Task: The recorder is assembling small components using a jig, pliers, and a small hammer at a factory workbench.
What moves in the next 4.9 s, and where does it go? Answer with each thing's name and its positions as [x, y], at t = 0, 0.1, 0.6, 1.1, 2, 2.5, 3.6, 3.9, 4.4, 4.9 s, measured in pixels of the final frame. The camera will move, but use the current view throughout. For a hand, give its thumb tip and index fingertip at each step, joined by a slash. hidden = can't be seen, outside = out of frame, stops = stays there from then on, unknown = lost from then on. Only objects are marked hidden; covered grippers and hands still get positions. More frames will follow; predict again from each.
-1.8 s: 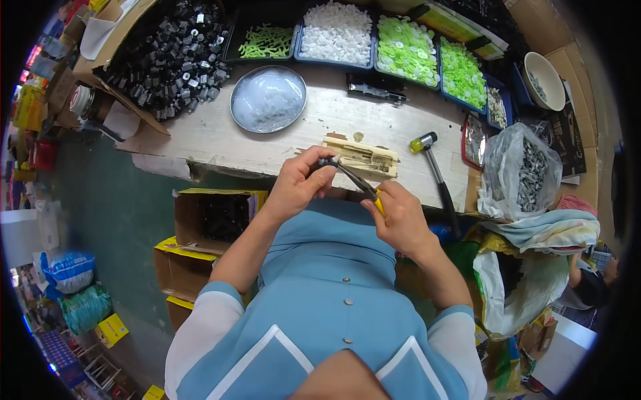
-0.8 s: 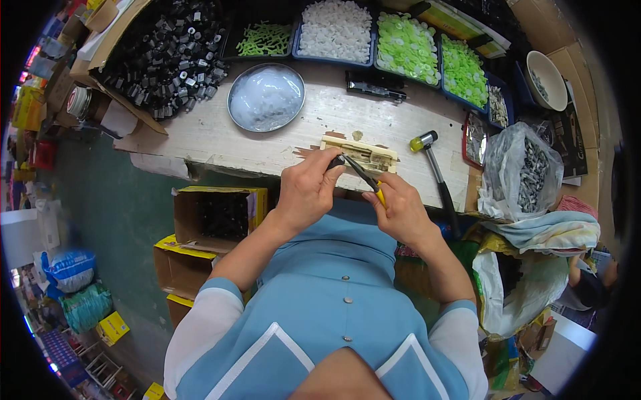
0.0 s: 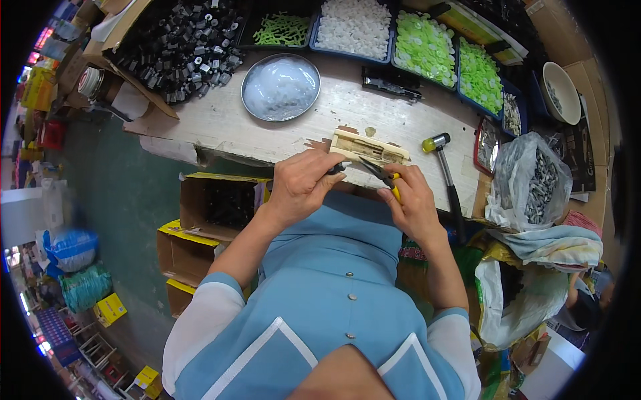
yellow-handled needle-nose pliers: [387, 179] [390, 179] [405, 173] [429, 166] [411, 147] [400, 156] [418, 167] [434, 165] [428, 138] [411, 144]
long black plastic gearbox assembly: [335, 169] [321, 175] hidden hidden hidden hidden hidden hidden hidden hidden
long black plastic gearbox assembly: [392, 89] [392, 89] [392, 89] [376, 101] [363, 126] [355, 133] hidden hidden hidden hidden
long black plastic gearbox assembly: [391, 77] [391, 77] [391, 77] [391, 77] [391, 77] [391, 77] [395, 78] [381, 104] [360, 108] [365, 124]
left hand: [336, 174]/[339, 157] [325, 183]/[325, 165] [351, 142]/[352, 129] [389, 109]/[390, 105] [377, 134]/[379, 122] [368, 137]/[367, 124] [389, 99]/[387, 85] [370, 109]/[371, 96] [361, 100]/[368, 87] [372, 133]/[376, 119]
right hand: [381, 192]/[391, 184] [385, 193]/[395, 186] [395, 188]/[404, 181] [416, 178]/[424, 172] [400, 163]/[405, 155] [391, 171]/[397, 169] [401, 182]/[410, 177] [417, 180]/[423, 174] [411, 157]/[417, 151] [396, 162]/[402, 155]

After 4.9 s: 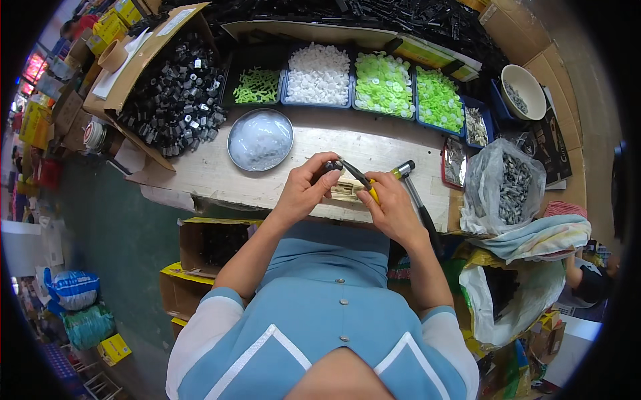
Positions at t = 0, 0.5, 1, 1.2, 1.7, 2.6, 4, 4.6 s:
yellow-handled needle-nose pliers: [365, 181] [364, 203] [405, 196] [441, 200] [439, 187] hidden [443, 198] [443, 198]
long black plastic gearbox assembly: [327, 170] [313, 216] [253, 231] hidden hidden hidden hidden hidden
long black plastic housing shell: hidden hidden hidden hidden hidden outside [341, 186] [354, 187]
small black and silver block: hidden hidden hidden hidden hidden hidden [267, 165] [322, 184]
left hand: [336, 175]/[340, 162] [330, 187]/[338, 191] [265, 231]/[260, 224] [237, 222]/[231, 225] [228, 119]/[219, 107] [220, 152]/[216, 150] [263, 165]/[266, 160] [321, 183]/[319, 179]
right hand: [361, 195]/[367, 189] [364, 216]/[372, 211] [400, 203]/[409, 202] [438, 202]/[445, 208] [436, 187]/[444, 184] [349, 8]/outside [338, 203]/[326, 181] [337, 188]/[336, 181]

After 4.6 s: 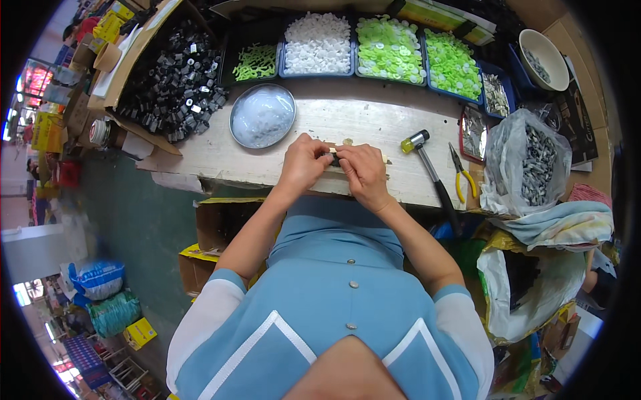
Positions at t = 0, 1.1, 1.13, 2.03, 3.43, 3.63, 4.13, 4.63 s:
small white plastic gear: hidden hidden hidden [331, 79] [350, 160] [349, 159] [345, 149] [337, 155]
left hand: [328, 157]/[326, 153] [331, 56]/[327, 51] [332, 56]/[329, 52] [329, 69]/[337, 71] [347, 161]/[354, 153] [347, 161]/[354, 151] [339, 154]/[346, 141] [325, 149]/[328, 139]
right hand: [344, 161]/[343, 154] [470, 135]/[472, 128] [472, 136]/[474, 130] [468, 131]/[467, 127] [364, 158]/[358, 152] [363, 157]/[357, 153] [356, 153]/[356, 148] [348, 154]/[350, 153]

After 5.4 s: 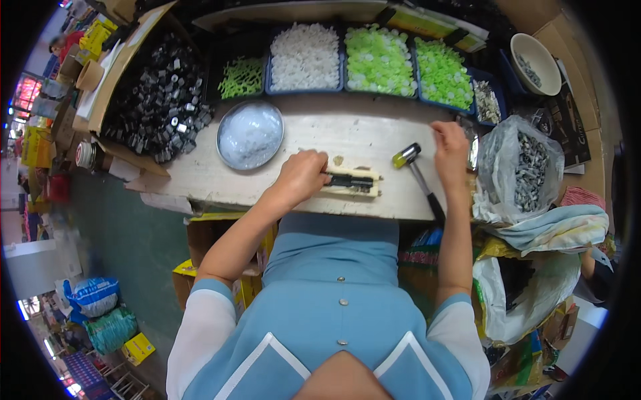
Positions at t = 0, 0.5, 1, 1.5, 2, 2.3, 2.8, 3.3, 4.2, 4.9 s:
small green plastic gear: hidden hidden [364, 92] [351, 187] [347, 183] [344, 175] [330, 180] hidden hidden hidden
small green plastic gear: hidden hidden hidden hidden hidden hidden hidden hidden [441, 77] [357, 171]
left hand: [327, 180]/[320, 172] [365, 65]/[366, 63] [359, 93]/[361, 88] [346, 190]/[348, 182] [340, 183]/[344, 180] [337, 176]/[341, 171] [331, 191]/[334, 173] [360, 165]/[357, 152] [439, 81]/[444, 75] [351, 171]/[354, 163]
right hand: [437, 134]/[434, 129] [465, 131]/[463, 128] [470, 136]/[468, 133] [370, 178]/[367, 170] [356, 177]/[349, 172] [354, 181]/[351, 174] [346, 187]/[342, 180] [409, 160]/[407, 155] [466, 144]/[465, 139] [379, 169]/[376, 163]

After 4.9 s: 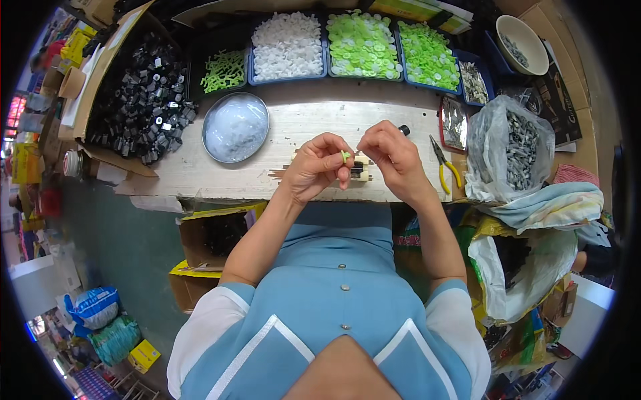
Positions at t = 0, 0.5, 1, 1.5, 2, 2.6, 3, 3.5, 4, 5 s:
left hand: [339, 156]/[342, 148] [337, 160]/[338, 152] [348, 160]/[352, 156] [334, 152]/[336, 149] [336, 150]/[337, 147] [336, 152]/[339, 150] [337, 158]/[337, 152] [345, 165]/[347, 148] [347, 168]/[348, 152] [314, 162]/[314, 156]
right hand: [367, 152]/[364, 147] [360, 154]/[354, 150] [366, 156]/[362, 154] [349, 145]/[341, 143] [356, 150]/[351, 146] [349, 154]/[348, 152] [350, 156]/[350, 155] [352, 161]/[352, 159] [352, 163]/[352, 161] [358, 166]/[359, 164]

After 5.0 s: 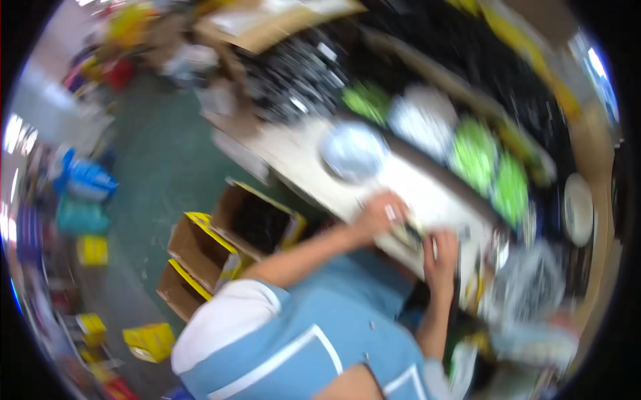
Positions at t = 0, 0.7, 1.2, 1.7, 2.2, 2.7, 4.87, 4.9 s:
left hand: [400, 217]/[403, 212] [398, 229]/[401, 226] [397, 229]/[398, 228] [401, 230]/[408, 222] [400, 233]/[405, 228] [377, 103]/[378, 96] [365, 166]/[367, 162] [371, 169]/[372, 165]
right hand: [428, 239]/[430, 238] [411, 233]/[413, 232] [410, 234]/[409, 230] [459, 238]/[459, 235] [528, 290]/[531, 285] [523, 292]/[524, 287] [476, 247]/[475, 239] [461, 239]/[459, 231]

